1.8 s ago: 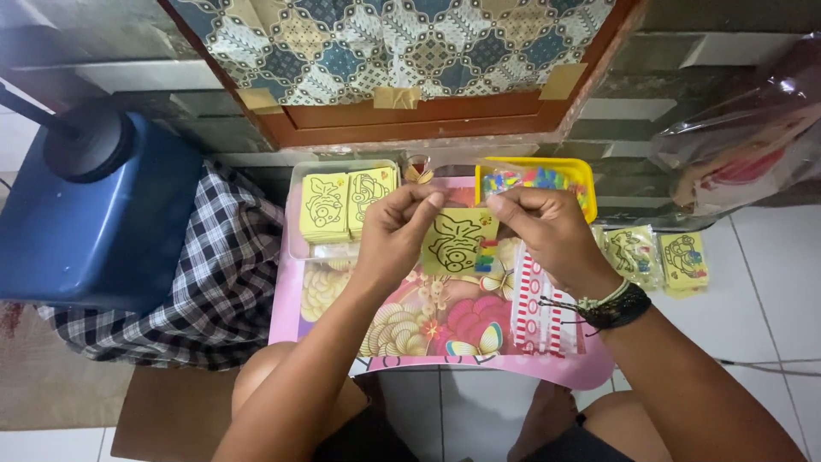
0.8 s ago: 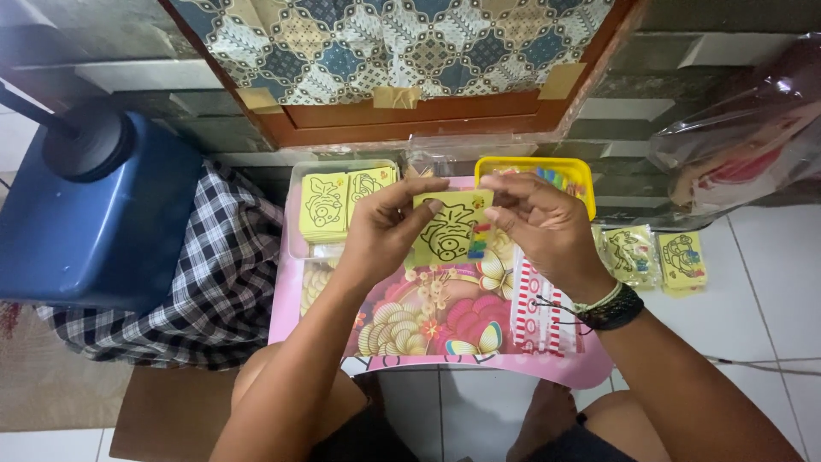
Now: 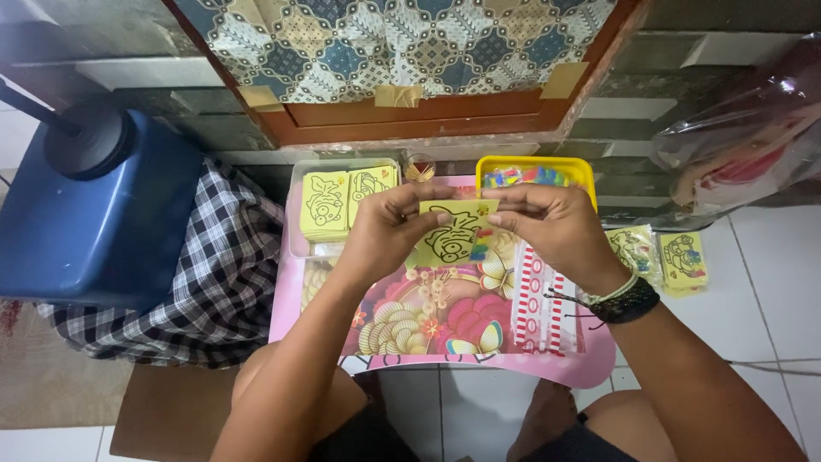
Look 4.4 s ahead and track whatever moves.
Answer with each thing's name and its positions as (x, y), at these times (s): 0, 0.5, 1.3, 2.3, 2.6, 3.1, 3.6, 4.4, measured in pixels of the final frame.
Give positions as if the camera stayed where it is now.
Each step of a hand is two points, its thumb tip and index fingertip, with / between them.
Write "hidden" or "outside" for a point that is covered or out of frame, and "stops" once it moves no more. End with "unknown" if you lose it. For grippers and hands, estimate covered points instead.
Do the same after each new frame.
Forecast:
clear packet with yellow fish card and colour strip: (455, 234) (455, 232) (455, 234) (467, 201) (530, 199) (819, 237) (670, 263) (662, 262)
left hand: (447, 219)/(452, 191) (442, 217)/(439, 205) (437, 211)/(436, 199) (435, 186)/(419, 192) (498, 203)/(486, 206) (547, 284)/(558, 270) (572, 299)/(580, 285) (577, 289)/(581, 279)
right hand: (489, 221)/(484, 194) (493, 213)/(484, 201) (478, 224)/(482, 197) (512, 201)/(524, 225) (579, 203)/(588, 216) outside (692, 262)/(705, 274) (679, 267)/(689, 291)

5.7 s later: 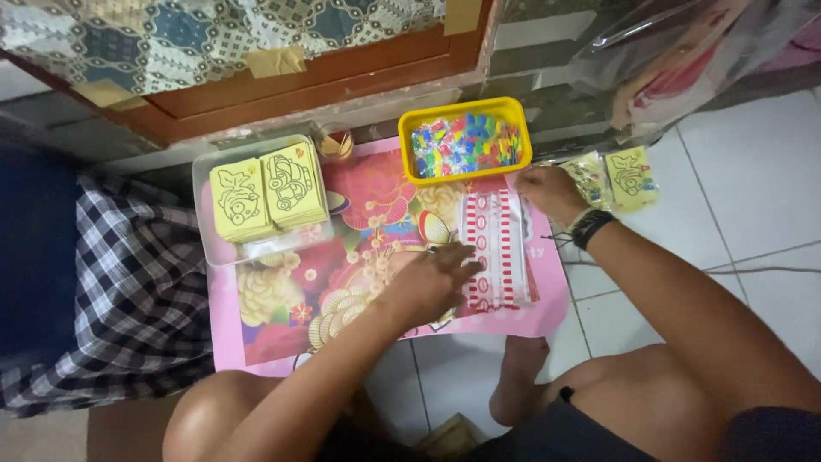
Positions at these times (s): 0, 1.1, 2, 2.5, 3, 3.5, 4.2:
clear plastic sleeve: hidden (494, 257) (492, 235) (474, 177) (389, 182) (357, 202) (356, 199)
left hand: (462, 298)/(480, 268) (466, 316)/(487, 288) (470, 314)/(489, 283) (477, 253)/(470, 206) (349, 191)/(355, 176) (355, 206)/(361, 174) (344, 198)/(340, 189)
right hand: (508, 183)/(510, 191) (498, 218)/(495, 213) (509, 154)/(513, 159) (544, 108)/(545, 110) (424, 197)/(437, 138) (378, 189)/(385, 189) (374, 195)/(365, 176)

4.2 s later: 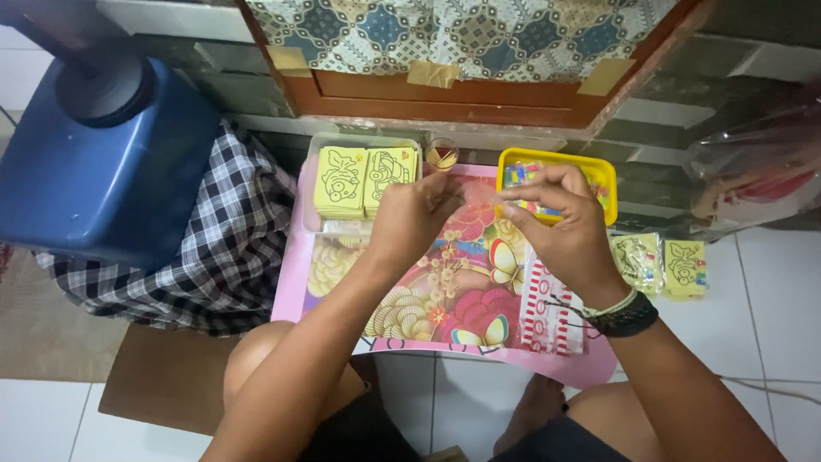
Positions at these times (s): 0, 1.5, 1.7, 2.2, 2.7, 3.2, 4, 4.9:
yellow fish picture card: (340, 177) (340, 177) (340, 177) (340, 177) (334, 174) (382, 143) (625, 174) (502, 222)
clear plastic sleeve: (477, 205) (478, 233) (472, 231) (365, 200) (253, 167) (286, 144) (503, 228) (475, 236)
left hand: (458, 203)/(457, 194) (471, 245)/(488, 179) (465, 253)/(504, 203) (347, 171)/(347, 165) (266, 171)/(271, 160) (291, 174)/(286, 159) (504, 233)/(499, 223) (487, 228)/(500, 169)
right hand: (505, 206)/(503, 187) (493, 235)/(488, 227) (486, 239)/(481, 235) (429, 188)/(420, 179) (358, 209)/(350, 190) (426, 136)/(416, 132) (642, 173)/(649, 164) (519, 207)/(527, 183)

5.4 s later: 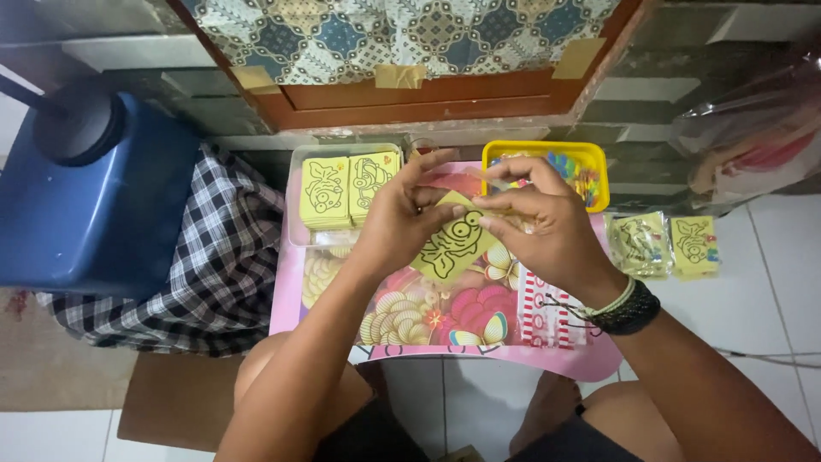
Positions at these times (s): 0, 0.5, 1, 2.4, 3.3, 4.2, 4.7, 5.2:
yellow fish picture card: (453, 239) (447, 258) (463, 261) (410, 233) (438, 252) (441, 256) (436, 258) (455, 176)
clear plastic sleeve: (450, 237) (449, 250) (463, 253) (413, 219) (442, 240) (445, 245) (441, 249) (472, 178)
small multicoloured paint strip: hidden hidden hidden hidden (481, 199) (468, 221) (452, 248) (474, 186)
left hand: (464, 211)/(455, 149) (462, 206)/(454, 151) (463, 245)/(477, 217) (407, 210)/(412, 184) (445, 233)/(453, 209) (452, 237)/(452, 221) (454, 231)/(455, 215) (442, 204)/(438, 163)
right hand: (479, 220)/(474, 201) (467, 238)/(461, 216) (481, 230)/(477, 227) (572, 174)/(559, 151) (493, 197)/(484, 186) (477, 219)/(471, 214) (466, 255)/(477, 242) (503, 183)/(506, 191)

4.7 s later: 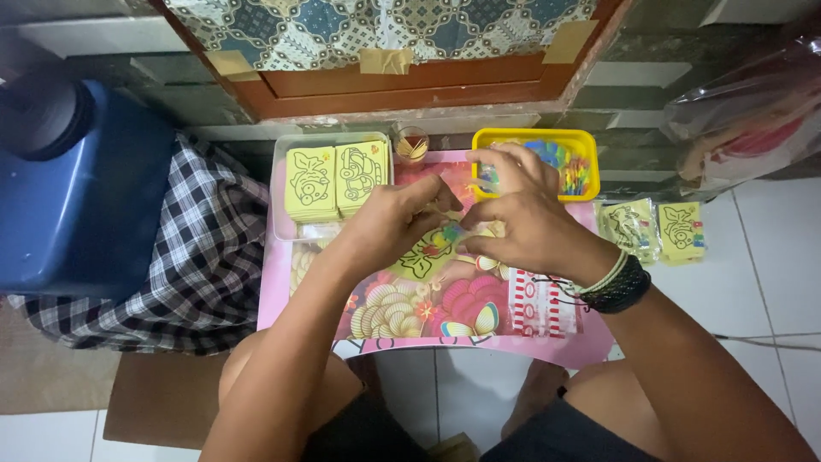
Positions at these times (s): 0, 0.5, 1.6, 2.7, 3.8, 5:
yellow fish picture card: (427, 250) (446, 165) (443, 169) (358, 115) (280, 86) (404, 147)
clear plastic sleeve: (432, 241) (463, 167) (460, 173) (379, 112) (295, 81) (429, 141)
small multicoloured paint strip: (444, 240) (466, 175) (438, 198) (376, 150) (304, 124) (416, 183)
left hand: (445, 223)/(446, 206) (432, 195)/(428, 153) (429, 180)/(445, 170) (361, 142)/(369, 123) (290, 114)/(291, 101) (404, 173)/(415, 173)
right hand: (457, 247)/(469, 233) (495, 172)/(498, 180) (468, 225)/(455, 186) (510, 120)/(496, 104) (414, 135)/(425, 130) (613, 116)/(611, 117)

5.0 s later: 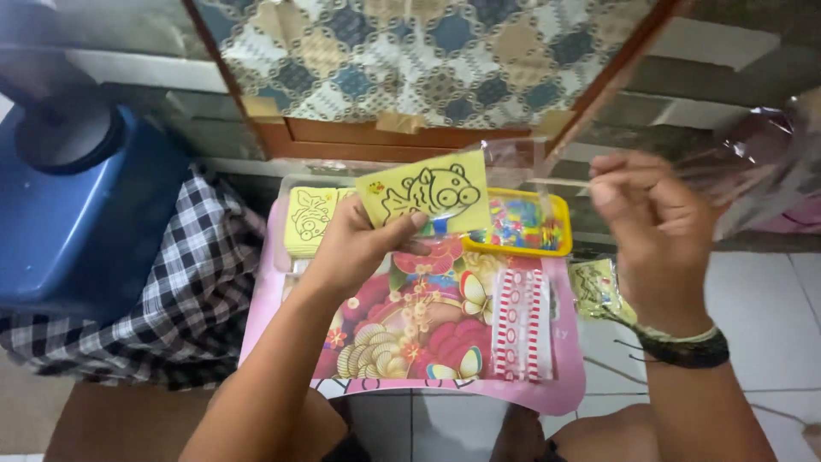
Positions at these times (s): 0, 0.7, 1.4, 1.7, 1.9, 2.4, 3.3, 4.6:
yellow fish picture card: (425, 195) (484, 251) (483, 251) (471, 236) (458, 224) (453, 219) (443, 205) (472, 266)
clear plastic sleeve: (446, 193) (500, 252) (496, 255) (487, 238) (475, 227) (471, 219) (465, 202) (477, 251)
small multicoloured paint strip: (432, 227) (480, 278) (475, 279) (468, 263) (457, 252) (459, 248) (453, 235) (489, 283)
thin wooden stick: (564, 182) (521, 260) (480, 262) hidden hidden hidden hidden hidden
left hand: (424, 218)/(431, 218) (475, 273)/(484, 257) (476, 268)/(480, 258) (466, 253)/(472, 238) (455, 238)/(461, 244) (462, 240)/(458, 225) (461, 223)/(441, 212) (472, 235)/(457, 167)
right hand: (599, 188)/(598, 189) (541, 268)/(539, 254) (495, 270)/(494, 260) (532, 247)/(513, 245) (532, 258)/(517, 248) (513, 247)/(509, 221) (504, 225)/(504, 210) (508, 223)/(497, 234)

